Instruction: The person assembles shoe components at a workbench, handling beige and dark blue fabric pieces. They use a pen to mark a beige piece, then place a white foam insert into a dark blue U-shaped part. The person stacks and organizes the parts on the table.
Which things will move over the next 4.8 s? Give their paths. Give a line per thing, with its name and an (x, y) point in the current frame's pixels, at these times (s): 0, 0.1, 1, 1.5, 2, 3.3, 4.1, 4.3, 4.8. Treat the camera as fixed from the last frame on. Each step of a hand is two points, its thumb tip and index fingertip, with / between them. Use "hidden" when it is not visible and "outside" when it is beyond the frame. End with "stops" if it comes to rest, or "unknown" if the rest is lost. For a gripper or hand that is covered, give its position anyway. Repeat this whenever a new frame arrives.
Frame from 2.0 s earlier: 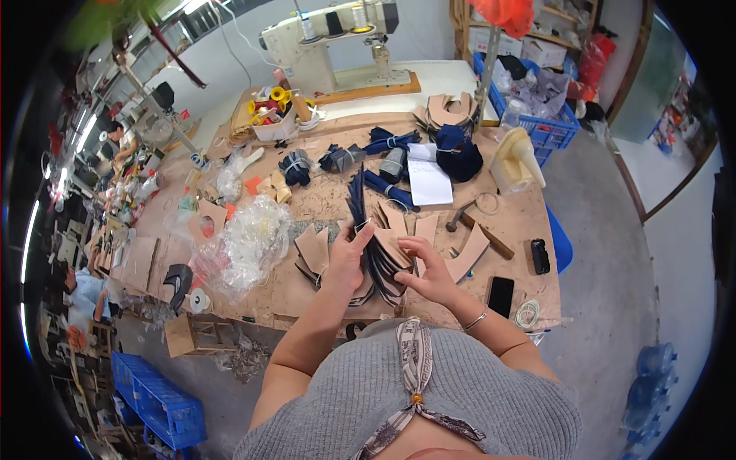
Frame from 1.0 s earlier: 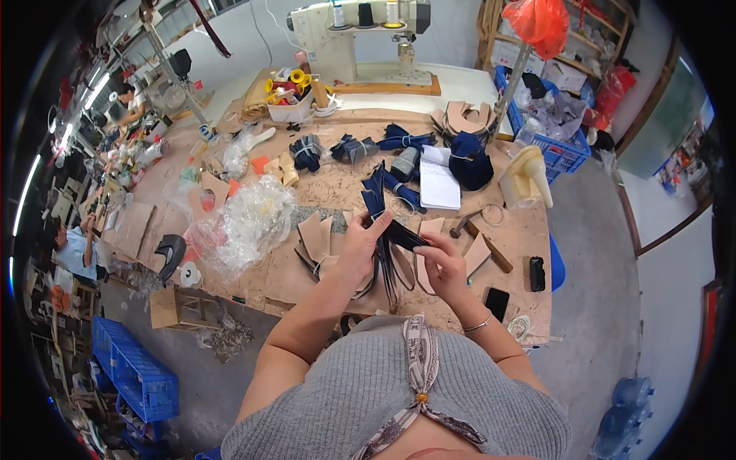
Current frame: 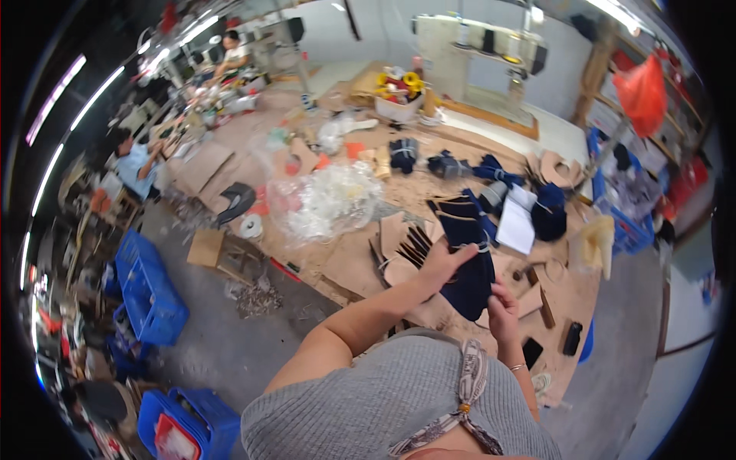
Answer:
stack of navy and beige U-shaped shoe uppers: (460, 255) (448, 256) (416, 267) (415, 257) (422, 270) (430, 270) (471, 267) (539, 194) (512, 171)
loose navy and beige shoe upper: (527, 302) (527, 302) (499, 277) (462, 269) (450, 277) hidden hidden hidden hidden
stack of black and beige U-shaped shoe uppers: (393, 247) (393, 247) (393, 247) (393, 247) (393, 247) (393, 247) (393, 247) (411, 265) (438, 246)
left hand: (474, 246)/(472, 238) (477, 254)/(466, 237) (453, 295)/(454, 276) (456, 269)/(456, 260) (440, 280)/(440, 274) (457, 280)/(445, 284) (452, 284)/(453, 264) (395, 270)/(377, 258) (422, 258)/(418, 247)
right hand: (491, 297)/(490, 283) (489, 294)/(491, 282) (500, 285)/(499, 283) (458, 274)/(457, 265) (451, 276)/(452, 269) (463, 303)/(464, 296) (475, 281)/(476, 271) (536, 214)/(540, 204) (428, 273)/(438, 244)

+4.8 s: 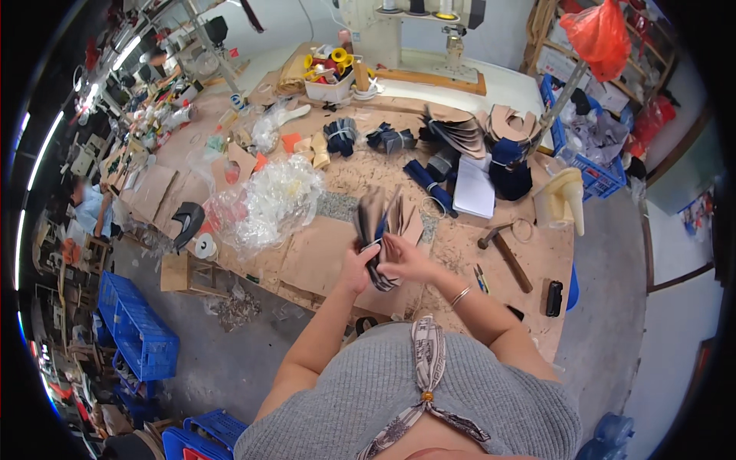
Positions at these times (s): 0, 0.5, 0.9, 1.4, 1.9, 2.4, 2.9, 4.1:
stack of black and beige U-shaped shoe uppers: (385, 236) (396, 237) (393, 242) (396, 245) (399, 245) (399, 244) (388, 244) (475, 97)
left hand: (374, 247)/(370, 235) (388, 209)/(395, 213) (381, 205)/(393, 213) (388, 209)/(397, 214) (389, 208)/(401, 219) (387, 209)/(401, 219) (376, 221)/(387, 228) (366, 254)/(353, 240)
right hand: (383, 262)/(389, 228) (414, 280)/(415, 237) (428, 265)/(425, 251) (426, 275)/(422, 256) (415, 294)/(419, 262) (424, 284)/(422, 268) (402, 293)/(410, 250) (435, 124)/(433, 117)

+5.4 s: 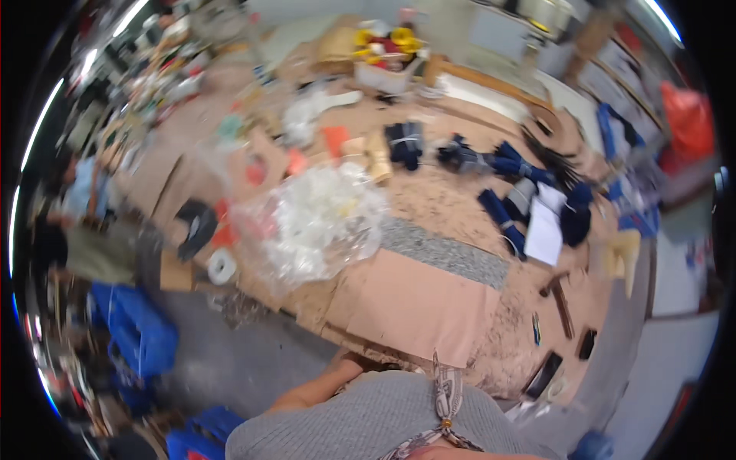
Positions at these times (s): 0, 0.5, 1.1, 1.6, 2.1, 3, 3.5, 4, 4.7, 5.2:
bundle of dark gray and navy U-shaped fabric pieces: (576, 214) (576, 214) (576, 214) (576, 214) (576, 214) (578, 214) (597, 225) (410, 316) (386, 318) (391, 338)
clear plastic bag of white foam inserts: (316, 224) (316, 224) (316, 224) (316, 224) (321, 223) (311, 206) stops
white tie string: hidden hidden hidden hidden hidden hidden (616, 217) (445, 313) (419, 317) (457, 322)
left hand: (367, 367)/(362, 359) (335, 358)/(328, 356) (357, 328)/(357, 321) (356, 339)/(357, 328) (324, 268)/(318, 252) (385, 336)/(384, 319) (389, 338)/(387, 318) (398, 309)/(406, 294) (377, 328)/(383, 311) (372, 339)/(388, 323)
right hand: (452, 385)/(454, 380) (417, 402)/(413, 402) (428, 374)/(431, 376) (432, 375)/(435, 378) (409, 386)/(416, 379) (556, 225)/(578, 222) (601, 230)/(609, 229) (435, 340)/(437, 322) (425, 329)/(424, 329) (514, 312)/(511, 314)

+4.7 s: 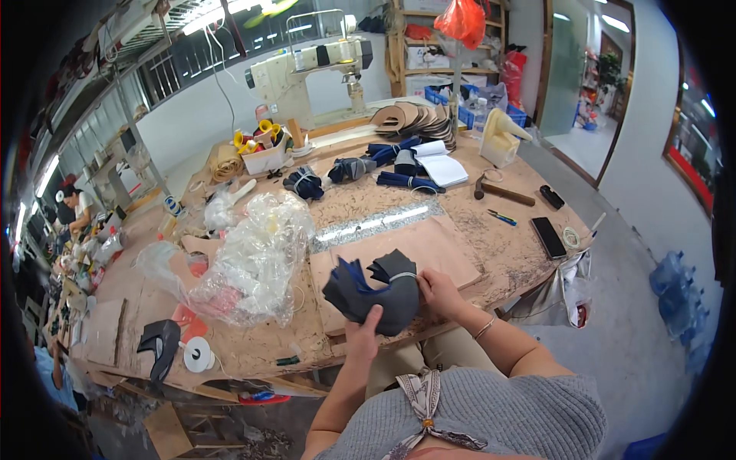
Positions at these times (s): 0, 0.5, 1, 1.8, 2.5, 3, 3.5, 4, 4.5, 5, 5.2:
bundle of dark gray and navy U-shaped fabric pieces: (377, 294) (395, 302) (402, 260) (404, 259) (405, 253) (410, 246) stops
bunch of thin beige U-shaped pieces: hidden hidden hidden hidden (282, 203) (368, 219) (378, 275) (376, 295) (395, 294) (366, 276) (366, 268)
white tie string: (404, 277) (439, 264) (480, 207) hidden hidden hidden hidden hidden hidden hidden hidden
left hand: (378, 306)/(370, 294) (382, 317)/(384, 299) (388, 274)/(385, 259) (400, 266)/(380, 244) (299, 210)/(283, 209) (366, 245)/(363, 233) (376, 274)/(377, 265) (376, 297)/(386, 292) (395, 296)/(408, 288) (357, 265)/(370, 267) (353, 255)/(368, 257)
right hand: (418, 281)/(418, 284) (463, 209)/(463, 212) (467, 215)/(469, 217) (403, 250)/(401, 243) (380, 246)/(378, 235) (382, 221)/(378, 210) (395, 292)/(393, 269) (395, 319)/(389, 302) (395, 312)/(407, 302) (384, 289)/(400, 280) (390, 286)/(404, 282)

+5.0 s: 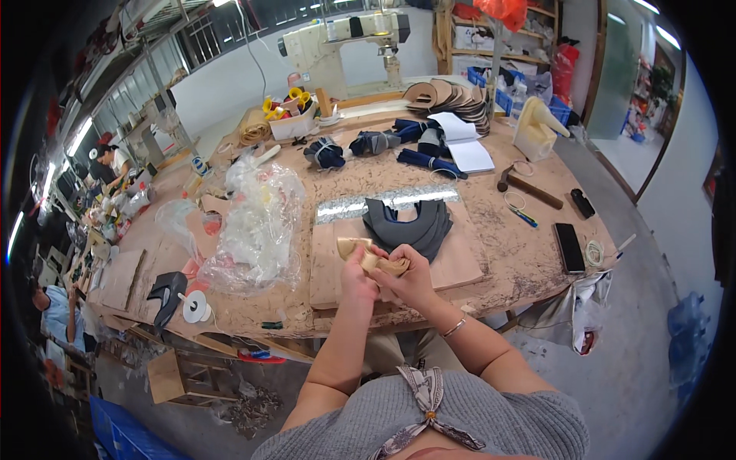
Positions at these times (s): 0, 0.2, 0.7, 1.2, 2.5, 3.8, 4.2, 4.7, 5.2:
bunch of thin beige U-shaped pieces: (362, 254) (362, 246) (307, 234) (353, 256) (374, 266) (402, 288) (407, 284) (402, 279) (399, 274)
small tied beige bundle: (393, 267) (390, 266) (412, 261) (359, 161) stops
left hand: (358, 242)/(370, 246) (352, 231)/(367, 236) (284, 209)/(301, 209) (352, 252)/(359, 247) (355, 269)/(374, 259) (394, 287)/(397, 283) (401, 293)/(400, 287) (401, 299)/(397, 290) (372, 289)/(372, 268)
right hand: (374, 272)/(393, 265) (379, 269)/(397, 267) (409, 243)/(419, 247) (364, 275)/(364, 250) (500, 208)/(501, 209) (409, 297)/(407, 281) (415, 299)/(408, 280) (411, 302)/(405, 281) (443, 256)/(438, 256)

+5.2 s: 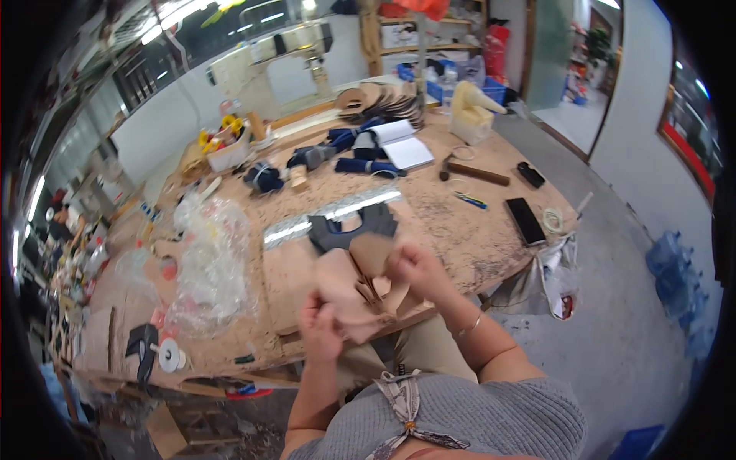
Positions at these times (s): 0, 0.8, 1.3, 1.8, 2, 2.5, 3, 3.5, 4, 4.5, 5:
bunch of thin beige U-shaped pieces: (351, 285) (336, 295) (385, 298) (406, 280) (466, 170) (455, 217) stops
small set of thin beige U-shaped pieces: (379, 262) (456, 205) (451, 221) (451, 221) (451, 221) hidden hidden hidden hidden hidden hidden
clear plastic bag of white foam inserts: (210, 270) (210, 270) (210, 270) (210, 270) (210, 270) (208, 271) (218, 263) (227, 262) (225, 260) (234, 257) (227, 265)
white foam insert: hidden hidden hidden hidden hidden hidden hidden hidden hidden (253, 289) (252, 334)
left hand: (330, 304)/(325, 284) (316, 311)/(317, 286) (355, 300)/(364, 279) (372, 304)/(373, 287) (353, 277)/(349, 260) (200, 316)/(184, 317) (212, 282)/(206, 268) (225, 280)/(216, 261) (227, 272)/(221, 258) (239, 277)/(236, 266) (242, 266)/(216, 242)
right hand: (394, 257)/(390, 259) (449, 213)/(448, 208) (408, 286)/(401, 278) (422, 257)/(416, 254) (479, 199)/(481, 200) (406, 260)/(408, 242) (239, 307)/(225, 298) (262, 294)/(262, 274) (258, 306)/(255, 289) (255, 279)/(257, 257) (275, 328)/(268, 329)

